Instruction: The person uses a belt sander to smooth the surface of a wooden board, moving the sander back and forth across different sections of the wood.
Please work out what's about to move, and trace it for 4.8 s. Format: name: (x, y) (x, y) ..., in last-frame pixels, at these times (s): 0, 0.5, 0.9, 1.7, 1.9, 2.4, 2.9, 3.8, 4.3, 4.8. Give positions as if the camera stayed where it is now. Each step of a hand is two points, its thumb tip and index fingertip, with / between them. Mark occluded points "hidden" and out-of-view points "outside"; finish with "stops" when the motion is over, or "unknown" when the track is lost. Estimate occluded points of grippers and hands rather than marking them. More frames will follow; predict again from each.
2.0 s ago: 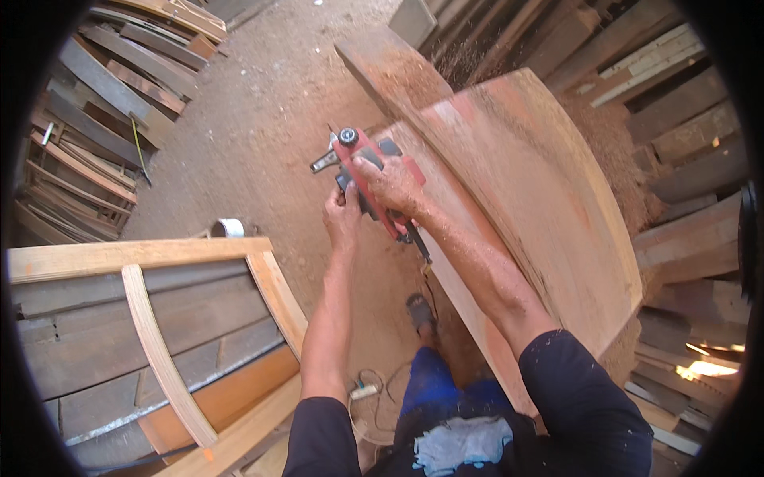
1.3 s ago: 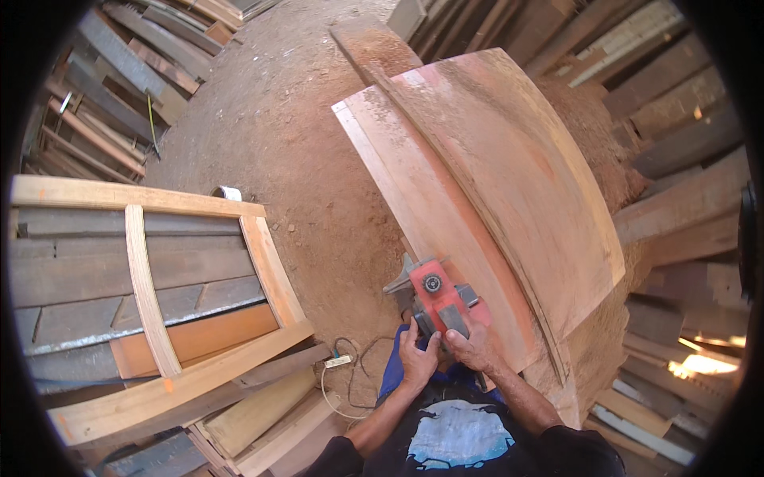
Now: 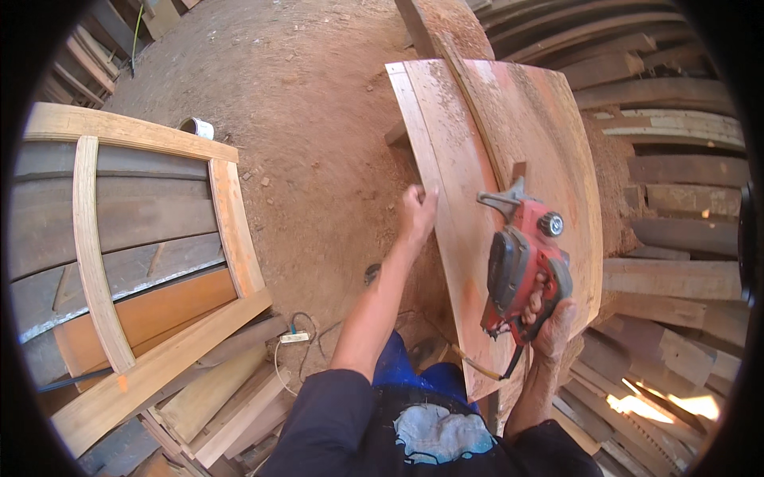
red electric hand planer: (526, 262) (471, 319) (452, 314) (436, 227) (448, 313) (441, 287) (418, 140) (438, 259) (403, 113) (397, 96)
left hand: (436, 193)/(430, 201) (408, 351)/(392, 337) (442, 347)/(415, 325) (422, 249)/(416, 230) (437, 340)/(419, 317) (430, 314)/(410, 292) (386, 155)/(389, 153) (422, 290)/(401, 267) (372, 130)/(381, 130) (388, 114)/(377, 111)
right hand: (576, 302)/(540, 277) (487, 343)/(474, 339) (462, 349)/(454, 335) (454, 240)/(441, 247) (463, 343)/(457, 335) (451, 319)/(447, 310) (416, 140)/(411, 145) (447, 290)/(442, 284) (406, 111)/(403, 122) (404, 95)/(402, 93)

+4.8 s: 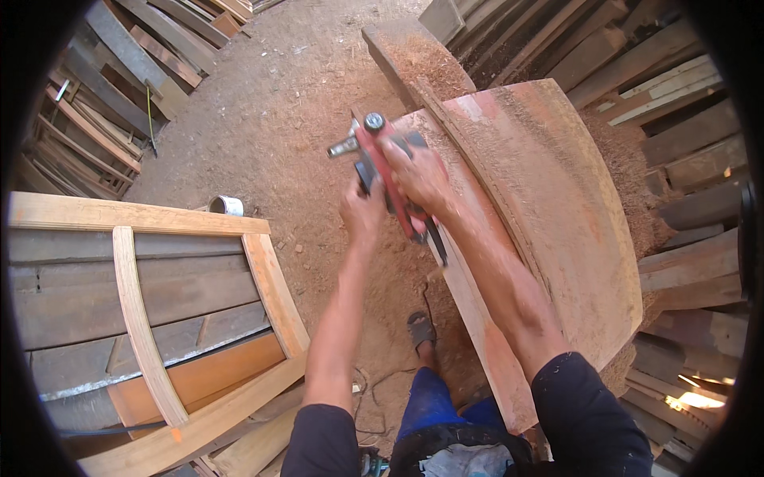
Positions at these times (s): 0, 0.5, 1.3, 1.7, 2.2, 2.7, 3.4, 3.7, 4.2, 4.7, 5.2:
red electric hand planer: (388, 159) (486, 366) (411, 207) (468, 328) (488, 386) (441, 262) (487, 374) (497, 408) (459, 310) (462, 309) (500, 419)
left hand: (384, 179)/(375, 175) (474, 395)/(453, 375) (395, 219)/(393, 212) (456, 349)/(440, 330) (478, 409)/(460, 392) (425, 279)/(421, 268) (477, 395)/(460, 377) (485, 424)/(468, 409) (441, 328)/(437, 312) (445, 327)/(440, 312) (488, 438)/(471, 423)
right hand: (391, 159)/(391, 156) (498, 395)/(487, 382) (407, 206)/(408, 208) (480, 352)/(473, 344) (492, 421)/(493, 404) (450, 272)/(446, 268) (494, 406)/(490, 387) (503, 439)/(499, 426) (464, 336)/(463, 322) (470, 326)/(462, 322) (507, 451)/(500, 433)

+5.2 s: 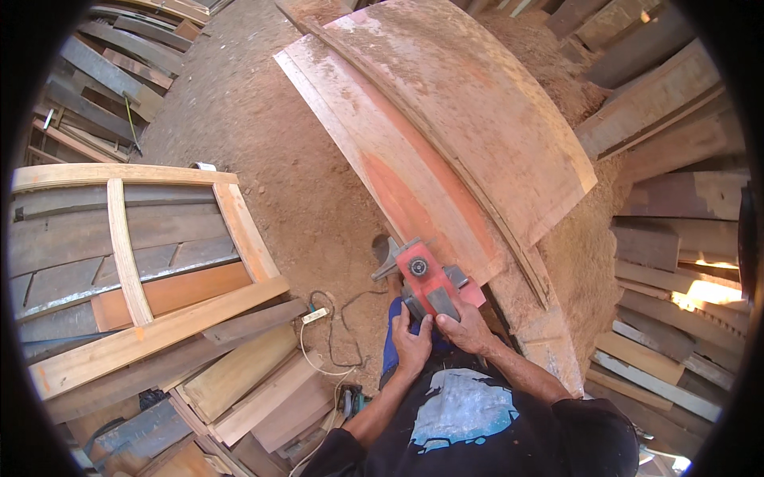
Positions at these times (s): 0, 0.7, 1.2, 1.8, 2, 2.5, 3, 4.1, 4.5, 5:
red electric hand planer: (432, 287) (323, 122) (326, 123) (445, 301) (434, 287) (366, 196) (409, 189) (441, 300) (403, 241) (380, 204)
left hand: (430, 319)/(407, 302) (319, 142)/(320, 138) (320, 138)/(320, 137) (440, 327)/(418, 312) (431, 313)/(412, 299) (335, 218)/(336, 212) (456, 265)/(452, 272) (446, 327)/(420, 312) (405, 267)/(390, 256) (373, 228)/(366, 214)
right hand: (436, 315)/(435, 303) (313, 121)/(327, 131) (311, 112)/(325, 128) (450, 334)/(449, 320) (440, 319)/(439, 301) (386, 171)/(380, 193) (468, 174)/(433, 167) (449, 332)/(449, 328) (404, 263)/(412, 257) (379, 214)/(382, 214)

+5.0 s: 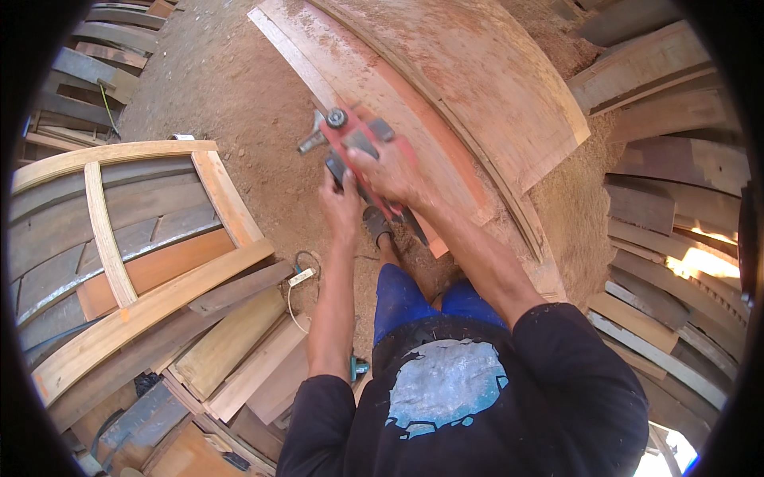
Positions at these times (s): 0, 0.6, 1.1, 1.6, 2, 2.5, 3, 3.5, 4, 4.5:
red electric hand planer: (356, 145) (403, 219) (315, 94) (376, 169) (425, 251) (338, 125) (307, 91) (433, 258) (352, 148) (432, 262)
left hand: (349, 172)/(341, 158) (401, 247)/(381, 231) (305, 114)/(308, 111) (371, 197)/(362, 181) (420, 278)/(401, 262) (328, 145)/(330, 140) (292, 106)/(299, 101) (427, 290)/(406, 270) (329, 171)/(338, 163) (426, 291)/(409, 272)
right hand: (354, 154)/(358, 156) (408, 245)/(414, 234) (300, 94)/(314, 104) (376, 190)/(382, 188) (434, 286)/(434, 271) (333, 136)/(346, 141) (294, 88)/(311, 102) (442, 289)/(440, 269) (343, 163)/(355, 171) (440, 295)/(442, 277)

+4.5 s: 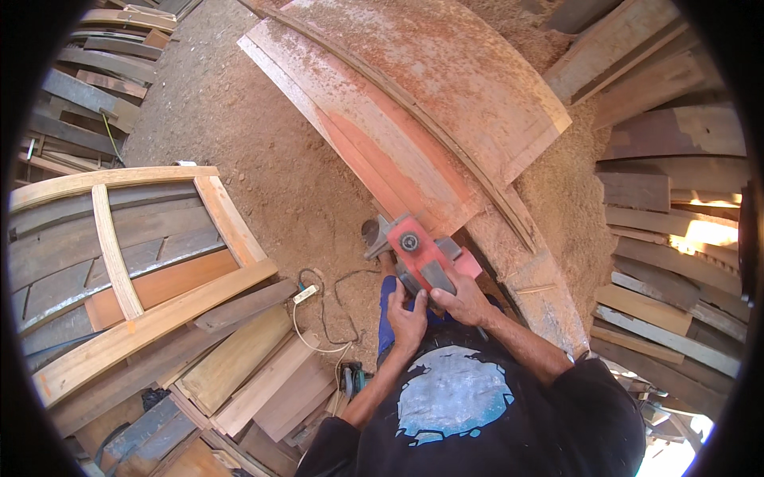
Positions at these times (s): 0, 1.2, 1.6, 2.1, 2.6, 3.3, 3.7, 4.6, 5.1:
red electric hand planer: (424, 261) (409, 243) (339, 153) (271, 76) (357, 165) (370, 187) (388, 212) (338, 156) (273, 81)
left hand: (422, 291)/(404, 274) (407, 270)/(389, 257) (341, 184)/(331, 176) (261, 90)/(267, 90) (352, 189)/(348, 177) (361, 211)/(359, 200) (383, 239)/(378, 226) (337, 183)/(332, 176) (253, 97)/(270, 100)
right hand: (431, 289)/(434, 275) (416, 272)/(417, 261) (330, 165)/(346, 169) (253, 71)/(270, 80) (355, 177)/(362, 173) (367, 203)/(377, 201) (393, 234)/(396, 223) (331, 168)/(349, 173) (256, 76)/(274, 87)

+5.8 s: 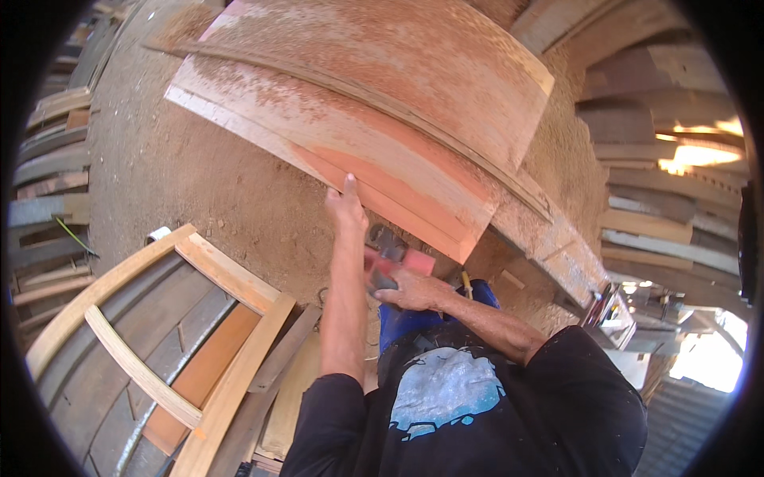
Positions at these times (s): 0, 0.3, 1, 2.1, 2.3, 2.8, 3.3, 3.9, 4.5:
red electric hand planer: (388, 262) (442, 270) (488, 293) (443, 311) (440, 315) (448, 317) (448, 314) (448, 302) (418, 278)
left hand: (347, 173)/(343, 171) (411, 223)/(408, 223) (475, 240)/(467, 225) (457, 145)/(454, 105) (462, 133)/(456, 92) (466, 129)/(453, 96) (470, 140)/(463, 105) (464, 164)/(464, 128) (408, 211)/(402, 206)
right hand: (376, 296)/(382, 276) (428, 291)/(433, 274) (484, 291)/(482, 298) (442, 310)/(437, 308) (440, 313)/(433, 311) (449, 316)/(443, 315) (449, 313)/(442, 313) (438, 304)/(450, 298) (409, 300)/(418, 288)

